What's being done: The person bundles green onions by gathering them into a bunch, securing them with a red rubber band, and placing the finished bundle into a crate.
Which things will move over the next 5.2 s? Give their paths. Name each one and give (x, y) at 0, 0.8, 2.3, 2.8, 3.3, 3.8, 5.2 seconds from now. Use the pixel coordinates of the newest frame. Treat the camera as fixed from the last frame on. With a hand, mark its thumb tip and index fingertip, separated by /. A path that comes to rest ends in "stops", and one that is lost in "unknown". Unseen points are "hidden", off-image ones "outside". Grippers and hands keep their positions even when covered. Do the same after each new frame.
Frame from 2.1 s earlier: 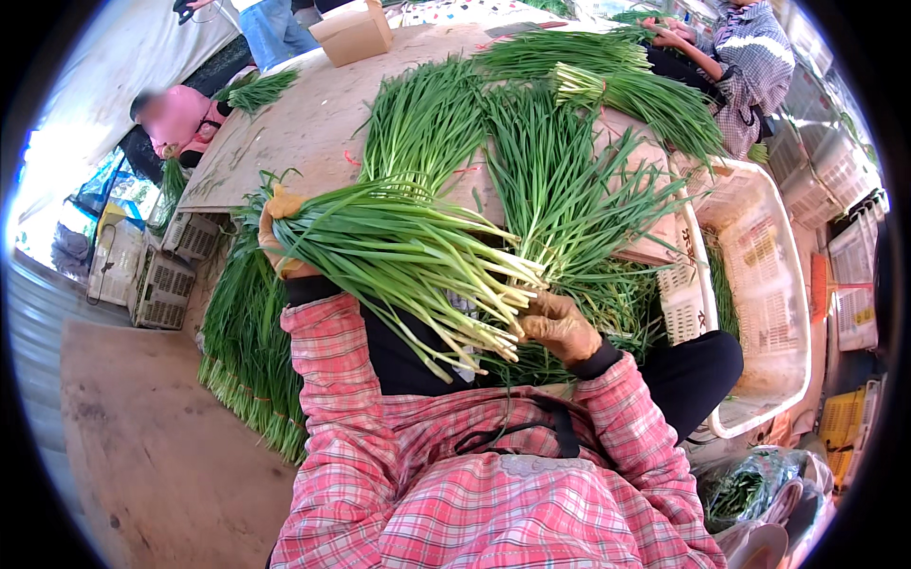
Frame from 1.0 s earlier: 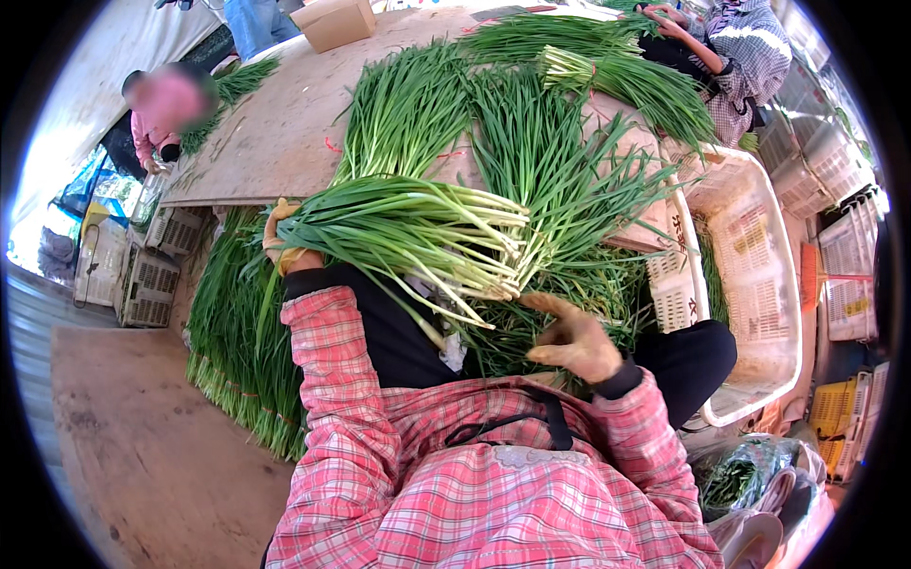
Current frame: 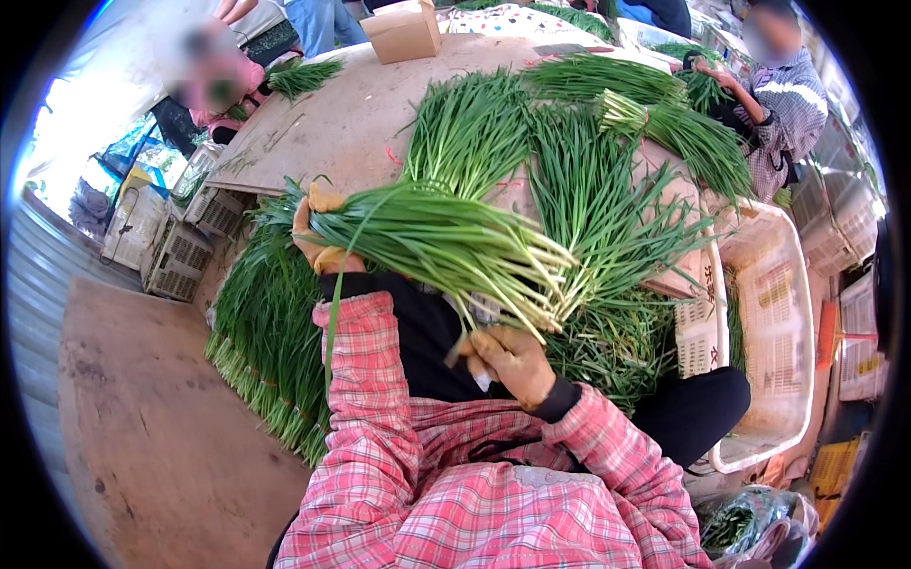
bunch of green onions: (427, 242) (438, 249) (473, 248) (598, 232) (610, 218) (637, 238) (664, 245)
left hand: (303, 198)/(314, 190) (331, 192)/(341, 178) (447, 132)/(467, 137) (545, 140)/(566, 151) (576, 370)/(576, 323) (582, 371)/(581, 327) (584, 330)/(592, 328)
right hand: (475, 351)/(469, 351) (488, 331)/(484, 324) (546, 350)/(491, 286) (621, 325)/(570, 261) (588, 306)/(579, 271) (611, 311)/(599, 259) (646, 297)/(634, 241)

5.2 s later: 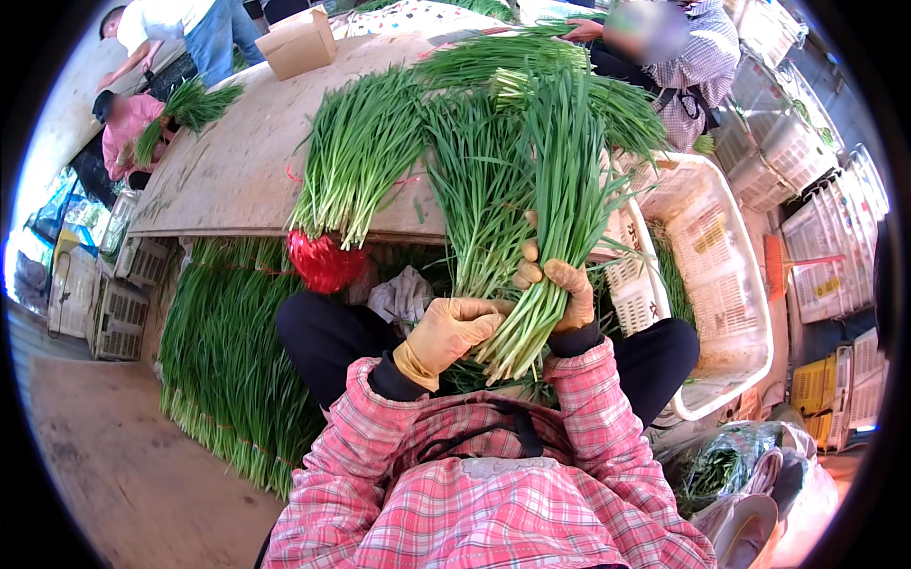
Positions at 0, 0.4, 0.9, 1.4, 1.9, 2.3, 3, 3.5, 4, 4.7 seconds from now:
bunch of green onions: (567, 213) (604, 207) (560, 190) (530, 194) (526, 204) (526, 202) (524, 205) (510, 204) (499, 209) (454, 210)
left hand: (498, 315)/(509, 311) (439, 345)/(443, 349) (489, 349)/(477, 253) (494, 350)/(497, 316) (474, 362)/(481, 337) (474, 361)/(483, 335) (469, 362)/(482, 316) (459, 348)/(473, 304) (435, 349)/(455, 310) (389, 353)/(400, 322)
right hand: (554, 270)/(535, 215) (596, 262)/(577, 208) (524, 274)/(520, 245) (488, 285)/(491, 255) (506, 278)/(505, 249) (505, 276)/(503, 250) (502, 274)/(503, 250) (508, 261)/(508, 238) (513, 259)/(514, 235) (666, 241)/(661, 234)

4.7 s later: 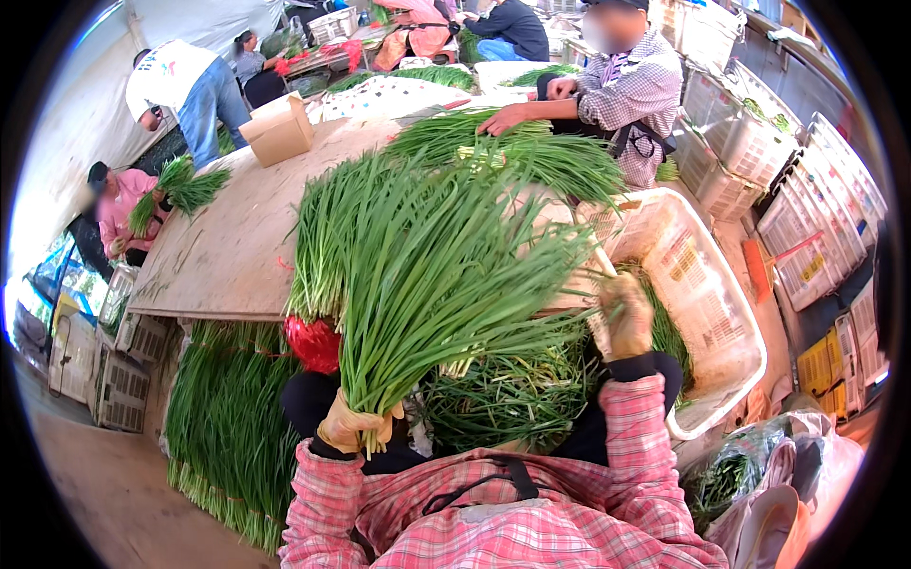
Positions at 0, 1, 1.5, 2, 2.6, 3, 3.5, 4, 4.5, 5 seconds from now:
bunch of green onions: (427, 292) (411, 294) (367, 279) (363, 281) (382, 252) (449, 263) (405, 208) (413, 236) (432, 281) (423, 282)
left hand: (384, 421)/(392, 393) (365, 411)/(376, 391) (341, 396)/(360, 385) (333, 380)/(352, 367) (341, 381)/(362, 364) (395, 372)/(414, 337) (379, 312)/(403, 279) (374, 337)/(401, 299) (361, 397)/(383, 349) (361, 400)/(379, 354)
right hand: (625, 282)/(620, 277) (586, 260)/(587, 258) (468, 308)/(472, 281) (530, 327)/(532, 322) (456, 290)/(450, 293) (588, 267)/(583, 268) (504, 348)/(499, 292) (516, 332)/(507, 337) (576, 300)/(577, 293) (520, 303)/(524, 295)

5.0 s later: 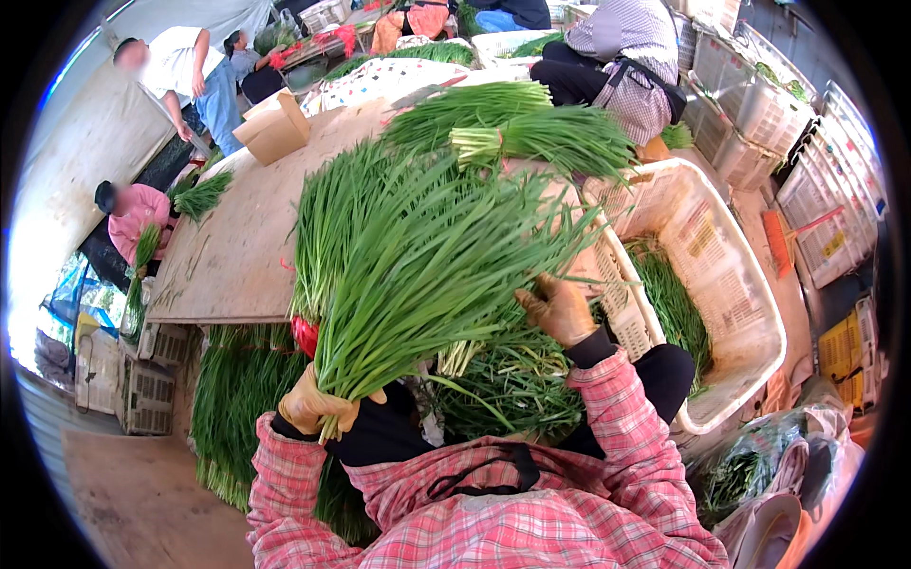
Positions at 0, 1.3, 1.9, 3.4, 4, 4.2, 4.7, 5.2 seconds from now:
bunch of green onions: (413, 284) (399, 246) (298, 123) (347, 228) stops
left hand: (352, 410)/(370, 362) (362, 353)/(382, 305) (297, 216)/(317, 206) (342, 289)/(299, 259) (352, 351)/(352, 321) (361, 355)/(365, 323) (378, 381)/(379, 344) (346, 412)/(345, 387)
right hand: (520, 297)/(526, 287) (594, 310)/(590, 333) (591, 326)/(583, 332) (548, 353)/(538, 358) (713, 389)/(700, 385) (701, 393)/(689, 390) (674, 376)/(663, 381) (659, 375)/(648, 377)

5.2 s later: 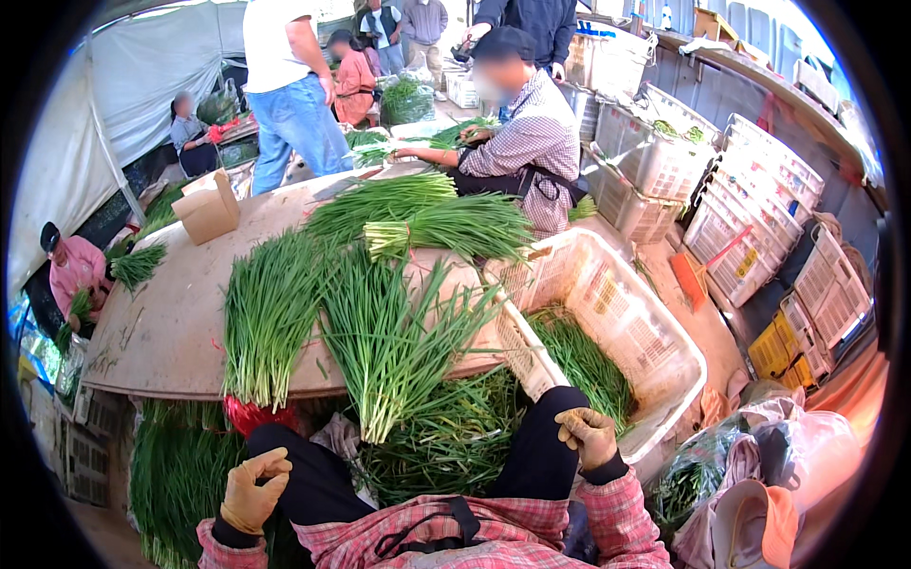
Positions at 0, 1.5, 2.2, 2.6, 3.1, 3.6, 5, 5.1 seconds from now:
left hand: (284, 477)/(281, 454) (322, 446)/(319, 425) (366, 424)/(363, 406) (388, 416)/(385, 397) (371, 429)/(369, 409) (349, 432)/(349, 414) (318, 428)/(322, 423) (319, 430)/(323, 425)
right hand: (569, 417)/(559, 422) (528, 415)/(517, 420) (525, 429)/(513, 433) (535, 432)/(522, 435) (527, 430)/(516, 433) (524, 423)/(516, 428) (514, 435)/(508, 443) (511, 435)/(504, 442)

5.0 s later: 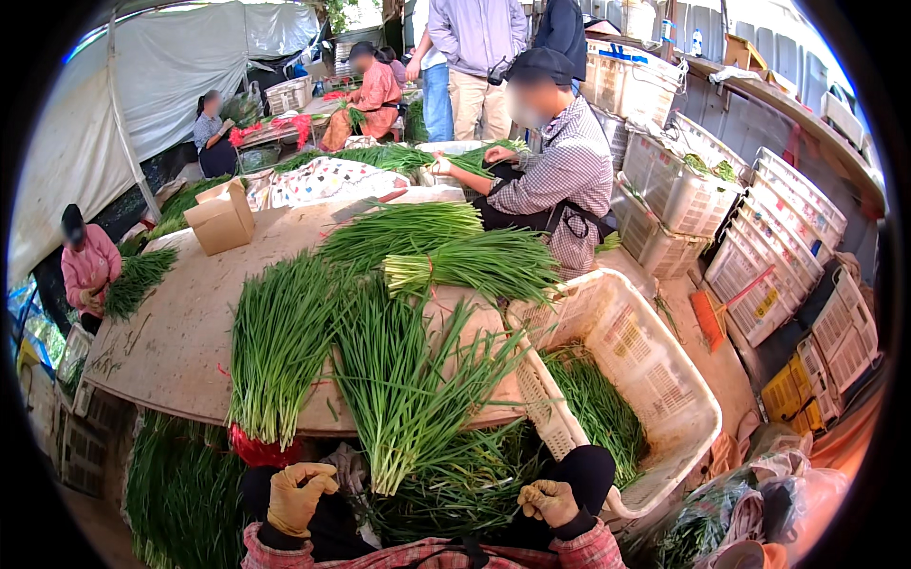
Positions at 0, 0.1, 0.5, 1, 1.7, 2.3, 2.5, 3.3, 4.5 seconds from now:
left hand: (326, 478)/(330, 471) (327, 479)/(332, 473) (331, 476)/(333, 467) (323, 470)/(327, 461) (242, 405)/(232, 389) (284, 408)/(265, 391) (284, 408)/(264, 391) (282, 410)/(264, 397) (291, 407)/(271, 390)
right hand: (527, 490)/(519, 497) (523, 490)/(515, 496) (522, 492)/(513, 498) (518, 494)/(511, 491) (350, 435)/(357, 437) (281, 394)/(284, 379) (281, 395)/(282, 384) (280, 398)/(282, 394) (308, 387)/(306, 384)

